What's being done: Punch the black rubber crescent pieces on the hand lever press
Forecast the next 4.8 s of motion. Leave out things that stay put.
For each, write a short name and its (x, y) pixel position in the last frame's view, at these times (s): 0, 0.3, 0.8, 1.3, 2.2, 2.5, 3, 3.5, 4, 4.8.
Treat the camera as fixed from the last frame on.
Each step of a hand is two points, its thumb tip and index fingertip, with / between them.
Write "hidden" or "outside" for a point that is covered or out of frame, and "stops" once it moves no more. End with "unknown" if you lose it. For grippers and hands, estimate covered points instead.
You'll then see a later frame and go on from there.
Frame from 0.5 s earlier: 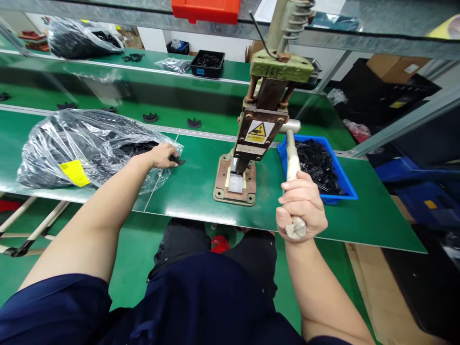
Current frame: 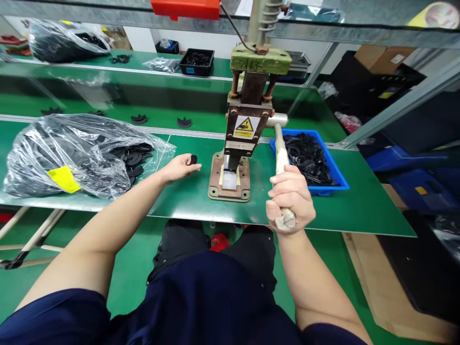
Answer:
black rubber crescent piece: (193, 160) (215, 161) (223, 171) stops
black rubber crescent piece: hidden hidden hidden hidden hidden (147, 145) (196, 166) (210, 163) (220, 166) (219, 168)
left hand: (203, 167)/(191, 166) (216, 165)/(208, 166) (232, 168)/(222, 166) (237, 167)/(229, 167) (152, 157)/(146, 153) (149, 152)/(144, 152) (193, 170)/(198, 162) (216, 164)/(209, 167) (224, 166)/(217, 168) (228, 168)/(218, 170)

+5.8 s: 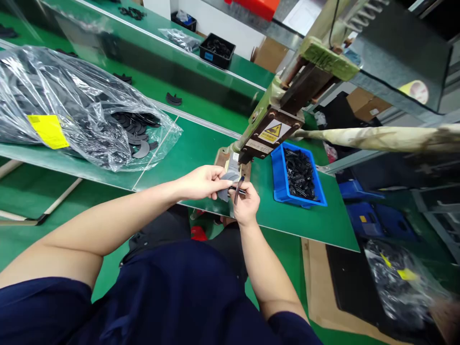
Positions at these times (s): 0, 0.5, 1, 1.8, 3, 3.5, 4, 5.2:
black rubber crescent piece: (239, 189) (237, 190) (239, 197) (223, 117) (210, 114) stops
black rubber crescent piece: (226, 184) (227, 188) (235, 199) (222, 118) (209, 115) stops
left hand: (238, 184)/(223, 185) (236, 183)/(223, 184) (240, 188)/(223, 192) (219, 122)/(218, 124) (215, 155)/(209, 158) (208, 169)/(203, 174) (204, 166)/(198, 174) (205, 173)/(198, 177)

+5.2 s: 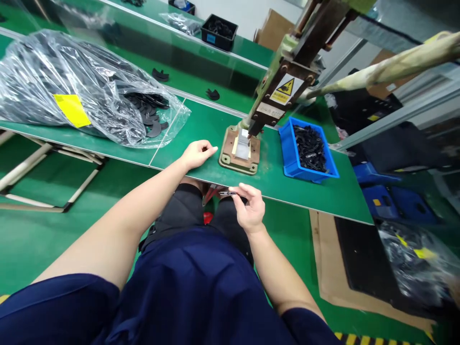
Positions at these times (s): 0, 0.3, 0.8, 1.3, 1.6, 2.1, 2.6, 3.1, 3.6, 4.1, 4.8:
cloth-wrapped press lever: (385, 71) (385, 71) (385, 71) (407, 64) (339, 118) (311, 126) (313, 129) (312, 131) stops
thin black strip: (229, 194) (232, 185) (251, 161) (248, 142) stops
black rubber crescent piece: hidden hidden hidden hidden hidden hidden (168, 127) (219, 143) (241, 134) (245, 138) (247, 140)
left hand: (218, 149)/(211, 154) (230, 171)/(225, 174) (242, 164)/(242, 162) (246, 142)/(245, 145) (245, 142)/(245, 145) (201, 129)/(198, 124) (168, 135)/(162, 126) (217, 144)/(215, 142) (247, 132)/(235, 136) (251, 142)/(243, 139) (216, 132)/(213, 132)
right hand: (234, 197)/(241, 185) (236, 190)/(240, 178) (268, 165)/(272, 152) outside/(424, 53) (329, 131)/(323, 146) (297, 155)/(298, 164) (300, 152)/(298, 163) (302, 152)/(300, 162) (304, 151)/(300, 161) (304, 152)/(300, 161) (299, 154)/(300, 163)

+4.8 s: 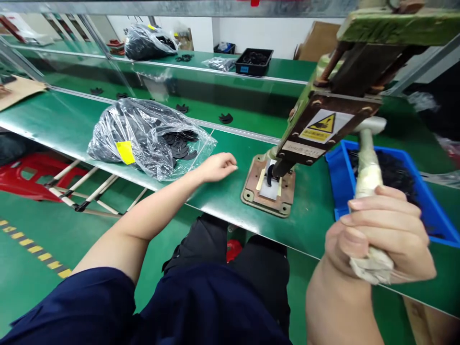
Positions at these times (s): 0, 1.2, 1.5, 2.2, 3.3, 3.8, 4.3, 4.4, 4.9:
cloth-wrapped press lever: (369, 187) (369, 188) (370, 189) (375, 190) (376, 191) outside stops
thin black strip: (272, 179) (272, 179) (272, 179) (272, 179) (272, 179) (263, 182) (267, 218) (267, 220) (262, 220)
black rubber crescent piece: (270, 175) (270, 175) (270, 175) (270, 175) (270, 175) (263, 181) (266, 217) (265, 219) (258, 218)
black rubber crescent piece: hidden (266, 171) (250, 166) (262, 172) (262, 174) (253, 179) (252, 209) (251, 212) (249, 211)
left hand: (235, 167)/(234, 165) (274, 172)/(264, 168) (260, 163)/(256, 164) (269, 174)/(264, 171) (270, 177)/(262, 175) (264, 178)/(251, 178) (264, 212)/(252, 210) (265, 215)/(253, 212) (259, 210)/(248, 204)
right hand: (345, 229)/(352, 236) (347, 228)/(351, 238) (349, 230)/(353, 240) (351, 228)/(352, 238) (361, 232)/(350, 234) unknown

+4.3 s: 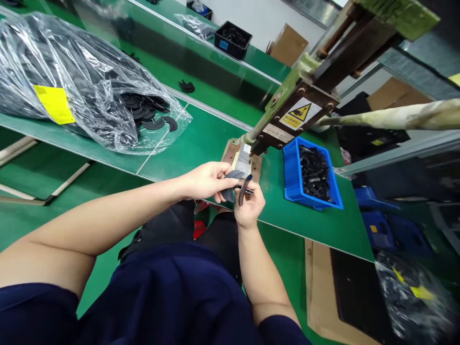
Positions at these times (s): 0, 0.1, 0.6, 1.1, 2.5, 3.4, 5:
cloth-wrapped press lever: (395, 118) (395, 118) (395, 118) (395, 118) (395, 118) (395, 118) (404, 144)
black rubber crescent piece: (244, 189) (243, 190) (236, 191) (238, 194) (218, 93) stops
black rubber crescent piece: (231, 183) (230, 186) (227, 186) (231, 194) (217, 94) stops
thin black strip: hidden hidden hidden hidden hidden (290, 191) (245, 159)
left hand: (246, 183)/(233, 183) (247, 185)/(233, 185) (239, 183)/(228, 178) (241, 189)/(232, 185) (223, 138)/(219, 142) (226, 151)/(219, 150) (244, 159)/(245, 161)
right hand: (236, 186)/(237, 186) (236, 189)/(238, 188) (237, 196)/(236, 192) (237, 201)/(237, 195) (304, 173)/(309, 172) (302, 189)/(292, 187) outside/(427, 144)

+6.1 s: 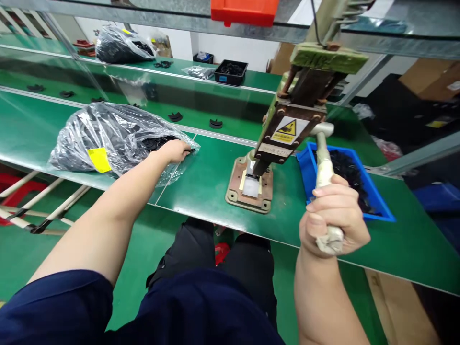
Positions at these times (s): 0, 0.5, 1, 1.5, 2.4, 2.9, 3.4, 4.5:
cloth-wrapped press lever: (325, 178) (327, 180) (329, 182) (334, 181) (327, 178) (327, 178) (325, 176) (322, 177)
black rubber crescent piece: (190, 150) (225, 170) (248, 174) stops
left hand: (189, 155)/(193, 152) (228, 173)/(223, 172) (254, 174)/(242, 174) (255, 179)/(251, 175) (256, 178)/(248, 175) (258, 177)/(250, 175) (214, 165)/(213, 163) (237, 170)/(229, 166)

